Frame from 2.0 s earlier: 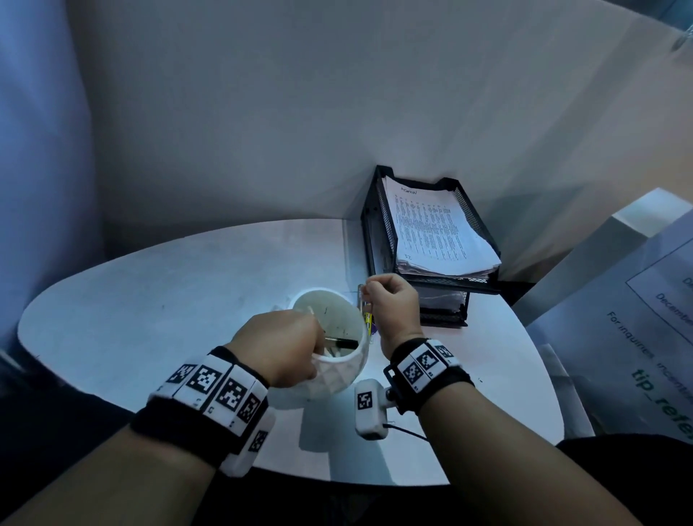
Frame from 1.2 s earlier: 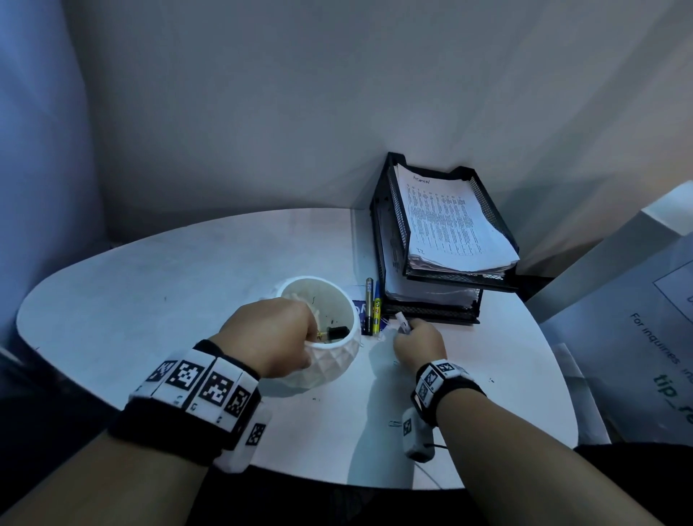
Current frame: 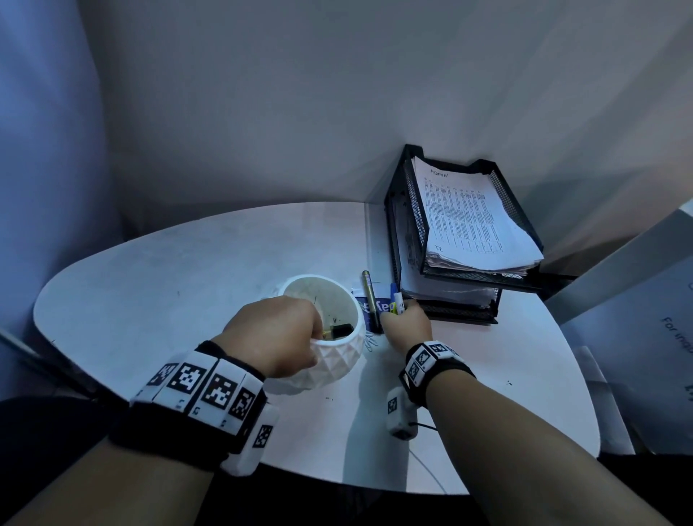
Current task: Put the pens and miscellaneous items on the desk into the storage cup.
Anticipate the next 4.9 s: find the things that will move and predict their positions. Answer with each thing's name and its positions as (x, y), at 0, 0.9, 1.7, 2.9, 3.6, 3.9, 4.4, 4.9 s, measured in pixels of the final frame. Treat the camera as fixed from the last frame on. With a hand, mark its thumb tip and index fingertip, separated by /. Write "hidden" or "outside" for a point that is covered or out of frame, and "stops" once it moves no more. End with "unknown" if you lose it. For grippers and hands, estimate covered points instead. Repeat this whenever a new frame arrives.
white faceted storage cup: (322, 332) (322, 333) (340, 354) (348, 351) (356, 350) (353, 350) stops
bunch of yellow, blue and white pens: (386, 304) (388, 287) (362, 350) stops
left hand: (312, 351)/(316, 343) (308, 348)/(310, 347) (320, 367)/(327, 363) (329, 367)/(339, 357) (337, 368)/(346, 355) (335, 365)/(347, 353) stops
right hand: (390, 318)/(393, 314) (376, 294)/(383, 291) (344, 288)/(353, 281) (445, 380)/(445, 370) (445, 378)/(439, 369) (434, 381)/(430, 379) (439, 358)/(436, 356) (443, 370)/(440, 376)

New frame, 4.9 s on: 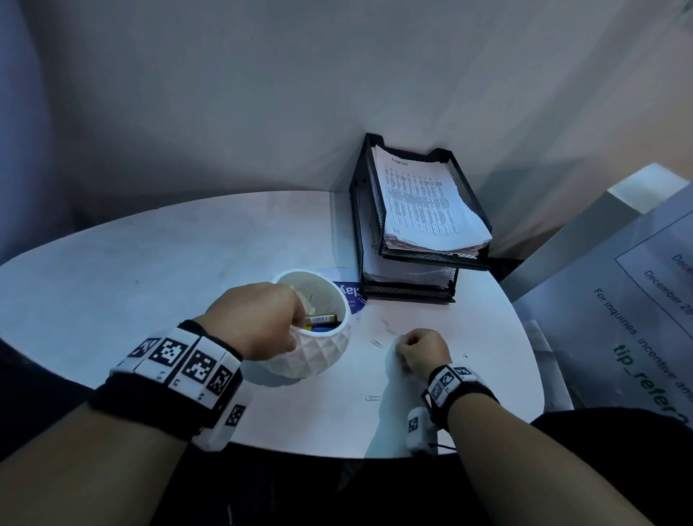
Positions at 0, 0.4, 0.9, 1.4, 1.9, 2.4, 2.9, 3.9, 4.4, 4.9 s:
white faceted storage cup: (309, 325) (305, 327) (306, 325) (306, 331) (306, 343) (307, 332) stops
right hand: (404, 346)/(401, 352) (414, 331)/(410, 329) (393, 337)/(392, 348) (380, 360)/(385, 362) (316, 306)/(306, 307) (396, 302)/(393, 302) (387, 336)/(376, 341) (394, 345)/(384, 336) (409, 344)/(407, 337) (374, 345)/(373, 351)

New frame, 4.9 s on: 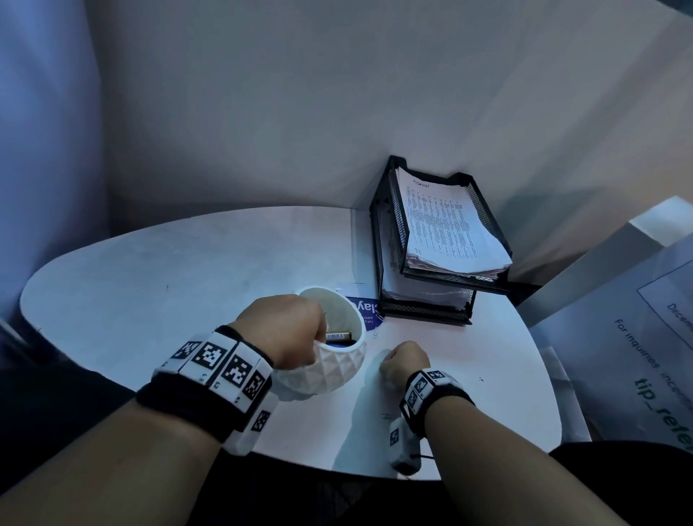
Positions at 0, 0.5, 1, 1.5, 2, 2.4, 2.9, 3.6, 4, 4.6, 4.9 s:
white faceted storage cup: (325, 342) (324, 343) (324, 350) (326, 347) (323, 344) (324, 339) (317, 340) (314, 337) stops
left hand: (305, 349)/(320, 343) (306, 349)/(321, 342) (307, 351)/(320, 344) (311, 359)/(321, 343) (308, 356)/(318, 343) (303, 352)/(314, 342) (301, 351)/(310, 340) (300, 346)/(310, 336) (300, 338)/(312, 331) stops
right hand: (389, 362)/(388, 368) (380, 342)/(377, 344) (352, 303)/(335, 301) (392, 414)/(386, 402) (388, 395)/(382, 389) (393, 345)/(389, 345) (378, 337)/(375, 340) (392, 323)/(392, 326) (382, 332)/(376, 318) (377, 297)/(383, 295) (326, 282)/(330, 272)

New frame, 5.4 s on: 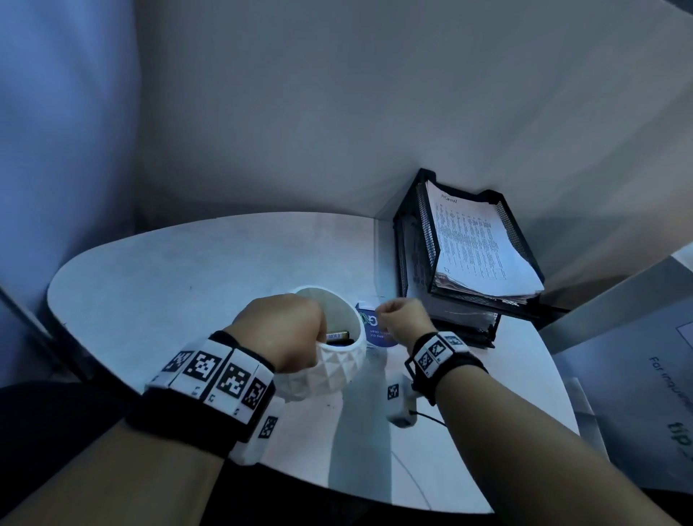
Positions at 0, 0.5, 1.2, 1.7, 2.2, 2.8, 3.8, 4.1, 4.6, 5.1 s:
white faceted storage cup: (324, 344) (322, 342) (325, 344) (327, 347) (335, 354) (323, 345) (323, 342) stops
left hand: (308, 349)/(321, 342) (308, 346)/(322, 337) (310, 349)/(323, 340) (312, 351)/(326, 343) (320, 357)/(330, 349) (307, 351)/(320, 344) (313, 352)/(320, 341) (314, 350)/(322, 339) (311, 348)/(319, 338) (304, 348)/(314, 343)
right hand: (382, 318)/(378, 317) (382, 352)/(374, 344) (370, 346)/(367, 342) (386, 351)/(387, 357) (363, 303)/(358, 301) (377, 319)/(373, 317) (375, 326)/(363, 323) (386, 320)/(379, 324) (361, 326)/(367, 331) (363, 325)/(364, 327)

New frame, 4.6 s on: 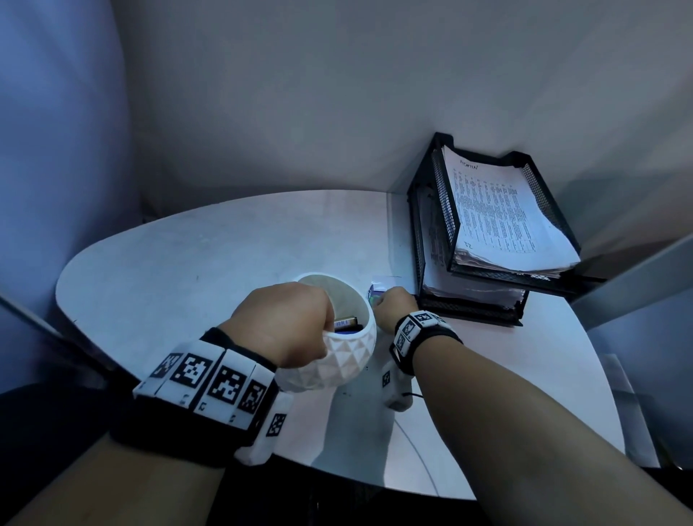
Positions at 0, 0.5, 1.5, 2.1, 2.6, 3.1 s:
white faceted storage cup: (334, 332) (331, 331) (322, 323) (361, 360) (372, 346) hidden
left hand: (322, 341)/(331, 330) (315, 342)/(326, 335) (303, 331)/(316, 324) (340, 367)/(352, 354) (349, 367)/(350, 350) unknown
right hand: (377, 310)/(383, 316) (379, 310)/(381, 312) (373, 306)/(376, 313) (376, 306)/(377, 307) (453, 425)/(435, 427) unknown

